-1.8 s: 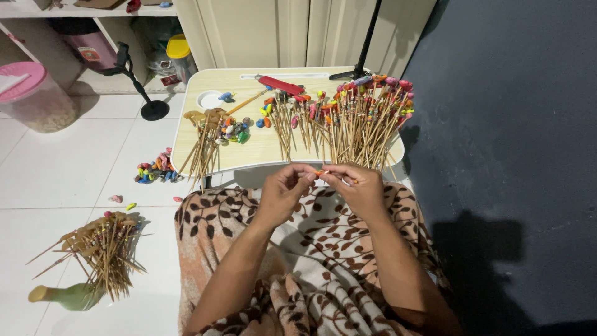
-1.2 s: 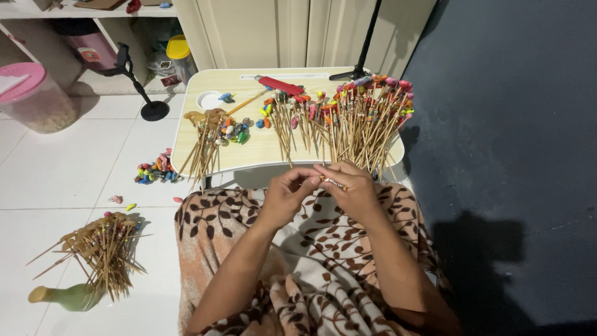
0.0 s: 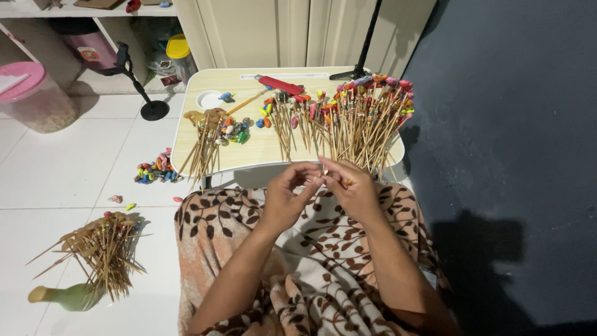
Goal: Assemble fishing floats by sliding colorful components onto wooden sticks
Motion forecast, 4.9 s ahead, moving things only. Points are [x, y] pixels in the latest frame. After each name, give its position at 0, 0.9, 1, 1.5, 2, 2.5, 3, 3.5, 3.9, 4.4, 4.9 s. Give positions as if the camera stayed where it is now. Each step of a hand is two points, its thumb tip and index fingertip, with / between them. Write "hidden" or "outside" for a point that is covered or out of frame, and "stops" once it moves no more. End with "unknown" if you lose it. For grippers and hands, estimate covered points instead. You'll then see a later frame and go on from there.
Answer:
short orange pencil-like tool: [330, 175] [346, 180] [349, 181] [352, 181] [351, 183] [349, 183] [345, 182] [348, 176] stops
right hand: [321, 178]/[320, 163] [325, 177]/[321, 165] [324, 180]/[323, 170] [322, 182]/[325, 172] [325, 183]/[325, 173] [323, 183]/[323, 173] [323, 182]/[325, 175] [328, 176]/[325, 173] stops

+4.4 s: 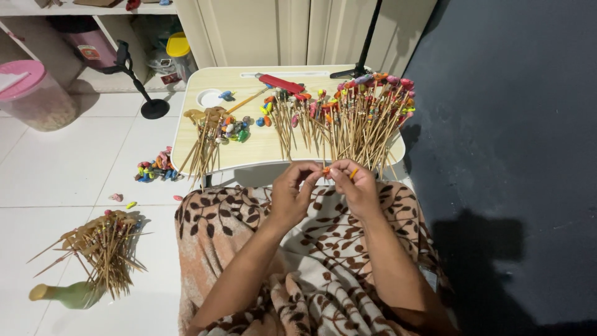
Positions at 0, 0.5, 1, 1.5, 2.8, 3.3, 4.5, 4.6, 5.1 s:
small orange float body: [326, 172] [324, 171] [324, 171] [327, 172] [322, 169] [319, 165] [317, 168] stops
short orange pencil-like tool: [354, 174] [352, 175] [353, 177] [352, 178] [346, 178] [347, 179] hidden hidden [347, 184]
left hand: [319, 173]/[320, 169] [324, 178]/[321, 168] [319, 173]/[318, 172] [325, 178]/[326, 171] [314, 171]/[314, 166] [304, 162]/[311, 159] [315, 175]/[313, 165] [314, 169]/[313, 161] [316, 174]/[316, 163]
right hand: [334, 170]/[329, 169] [332, 173]/[329, 172] [334, 171]/[331, 171] [331, 171]/[329, 164] [326, 172]/[322, 169] stops

